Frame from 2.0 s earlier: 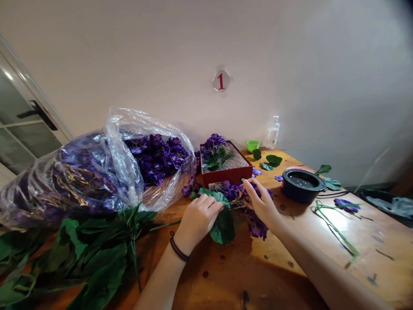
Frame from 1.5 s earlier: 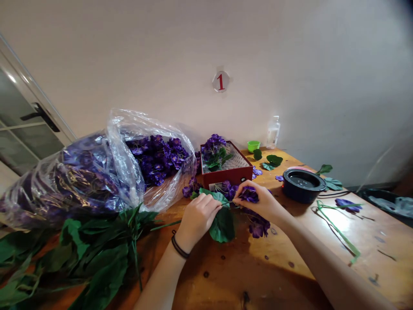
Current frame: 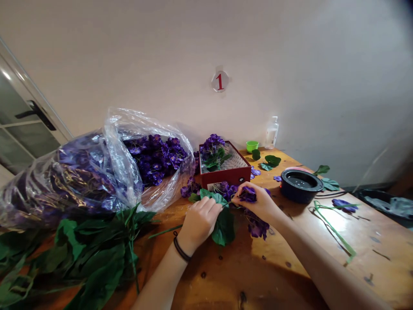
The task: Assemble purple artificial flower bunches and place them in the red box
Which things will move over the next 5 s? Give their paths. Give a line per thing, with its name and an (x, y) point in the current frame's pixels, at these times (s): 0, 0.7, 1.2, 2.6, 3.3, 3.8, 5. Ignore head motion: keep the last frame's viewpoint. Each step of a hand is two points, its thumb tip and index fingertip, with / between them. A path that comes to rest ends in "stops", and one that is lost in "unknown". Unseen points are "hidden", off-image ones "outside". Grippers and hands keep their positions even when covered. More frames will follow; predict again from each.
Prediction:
purple flower bunch with green leaves: (226, 214) (227, 221) (231, 223) (228, 225) (217, 186) (217, 170) (226, 185)
purple flower head: hidden hidden (214, 184) (269, 185) (261, 238) (226, 229) (222, 237)
left hand: (220, 209)/(219, 212) (213, 199)/(214, 196) (208, 186)/(208, 185) (211, 227)/(210, 225) (205, 204)/(205, 207) unknown
right hand: (234, 200)/(239, 195) (269, 168)/(260, 171) (266, 170)/(260, 173) (263, 179)/(261, 175) (261, 261)/(248, 259) (214, 231)/(214, 235) (215, 242)/(207, 237)

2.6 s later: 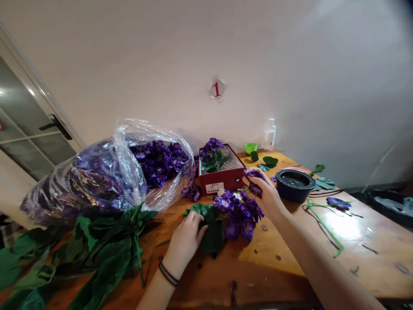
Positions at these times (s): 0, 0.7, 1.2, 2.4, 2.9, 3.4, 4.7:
purple flower bunch with green leaves: (221, 220) (210, 184) (211, 171) (219, 184) (229, 199) (233, 210) (229, 213)
purple flower head: (254, 183) (244, 227) (218, 222) (215, 230) (260, 252) (296, 165) (292, 167)
left hand: (206, 222)/(205, 220) (199, 200)/(199, 204) unknown
right hand: (248, 177)/(248, 174) (241, 245)/(232, 245) (207, 225)/(208, 228) (208, 235)/(202, 231) (249, 269)/(249, 262) (287, 162)/(291, 166) (284, 167)/(290, 170)

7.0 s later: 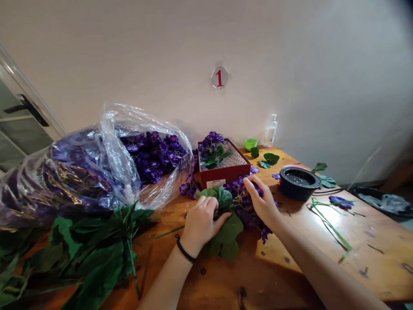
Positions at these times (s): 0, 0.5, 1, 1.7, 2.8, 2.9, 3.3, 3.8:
purple flower head: (255, 189) (255, 190) (254, 191) (252, 193) (248, 192) (248, 192) (247, 194) (244, 195)
right hand: (245, 180)/(246, 188) (245, 180)/(246, 189) (244, 181)/(246, 189) (240, 185)/(241, 190) (235, 199)/(242, 188) (235, 199)/(242, 188) (233, 200)/(240, 190) (231, 200)/(239, 190)

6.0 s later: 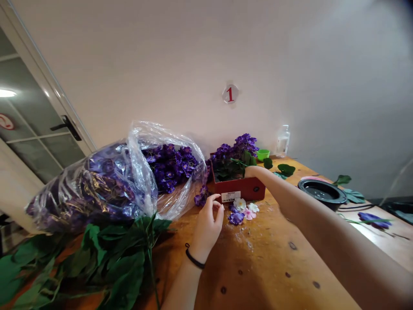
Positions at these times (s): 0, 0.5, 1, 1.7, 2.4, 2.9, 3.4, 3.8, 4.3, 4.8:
green leafy stem: (143, 234) (143, 234) (148, 240) (196, 223) (249, 260) stops
purple flower head: hidden hidden hidden hidden hidden (170, 174) (172, 175) (194, 178) (258, 173) (257, 178)
left hand: (222, 207)/(220, 196) (184, 272)/(178, 278) (162, 280)/(157, 298) (184, 274)/(187, 271) (202, 262)/(204, 255) (180, 189)/(177, 190) (180, 184)/(178, 184) (191, 177)/(190, 175) (252, 187)/(248, 172) (242, 190)/(244, 195)

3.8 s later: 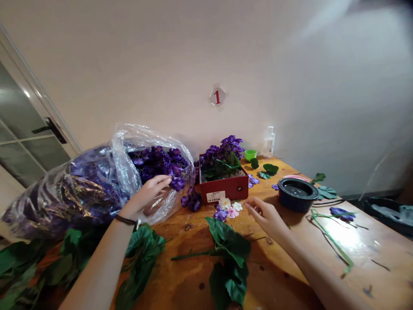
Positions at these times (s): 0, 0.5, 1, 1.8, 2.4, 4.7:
purple flower head: (176, 180) (225, 175) (226, 179) (234, 171) (241, 172) (296, 171)
left hand: (172, 179)/(173, 178) (217, 188)/(218, 173) (215, 190)/(217, 196) (225, 188)/(218, 208) (230, 190)/(225, 209) (244, 223)/(242, 226)
right hand: (245, 205)/(244, 207) (219, 174)/(222, 173) (222, 173)/(217, 176) (231, 180)/(223, 165) (227, 168)/(231, 164) (287, 170)/(295, 173)

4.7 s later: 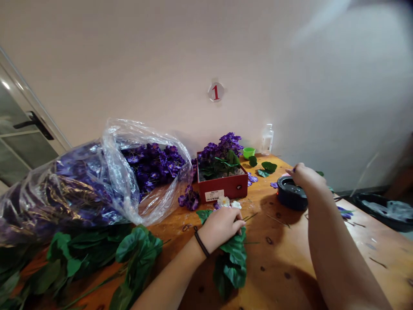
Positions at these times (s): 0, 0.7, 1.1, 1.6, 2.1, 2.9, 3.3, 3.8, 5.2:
green leafy stem: (229, 250) (193, 206) (190, 204) (183, 204) (182, 203) (180, 203) (177, 200) (182, 199) (208, 248)
purple flower head: (296, 170) (314, 157) (293, 158) (253, 164) (258, 163) (253, 164) (250, 166) (252, 164) (255, 218)
left hand: (245, 223)/(243, 227) (223, 189)/(222, 192) (220, 188)/(220, 190) (217, 192)/(217, 192) (215, 190)/(215, 190) (214, 189)/(215, 190) (210, 187)/(210, 187) (215, 188)/(215, 187) (191, 198)/(189, 195)
right hand: (287, 168)/(294, 172) (304, 155)/(312, 158) (287, 148)/(290, 154) (248, 148)/(252, 159) (252, 146)/(256, 157) (247, 149)/(249, 160) (233, 169)/(242, 161) (234, 169)/(245, 164) (239, 175)/(239, 170)

